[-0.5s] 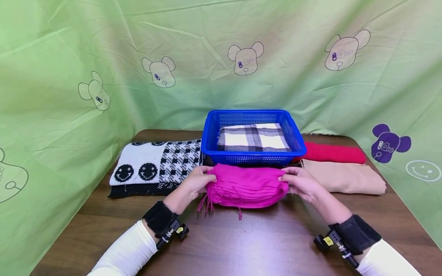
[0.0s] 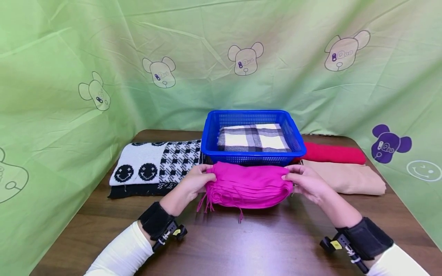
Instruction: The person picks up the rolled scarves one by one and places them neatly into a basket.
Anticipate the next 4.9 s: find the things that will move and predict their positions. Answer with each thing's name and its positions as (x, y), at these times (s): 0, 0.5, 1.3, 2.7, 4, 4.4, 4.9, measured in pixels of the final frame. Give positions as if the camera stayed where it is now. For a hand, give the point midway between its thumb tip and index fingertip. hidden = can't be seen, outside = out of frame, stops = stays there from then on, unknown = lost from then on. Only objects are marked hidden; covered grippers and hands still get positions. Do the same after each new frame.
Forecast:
magenta fringed scarf: (249, 185) (251, 176) (249, 158) (249, 121) (251, 127) stops
left hand: (216, 176) (217, 166) (213, 146) (218, 109) (219, 108) (216, 111) (217, 113)
right hand: (286, 177) (290, 166) (289, 146) (284, 106) (287, 101) (288, 103) (286, 109)

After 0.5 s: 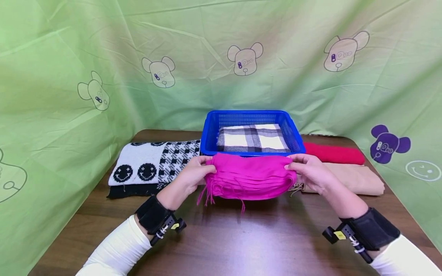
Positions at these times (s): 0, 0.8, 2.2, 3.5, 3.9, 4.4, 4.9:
magenta fringed scarf: (250, 176) (248, 158) (248, 121) (250, 127) stops
left hand: (216, 166) (212, 146) (218, 109) (218, 108) (215, 111) (216, 113) (225, 125)
right hand: (289, 166) (288, 146) (283, 106) (286, 102) (287, 104) (286, 109) (285, 121)

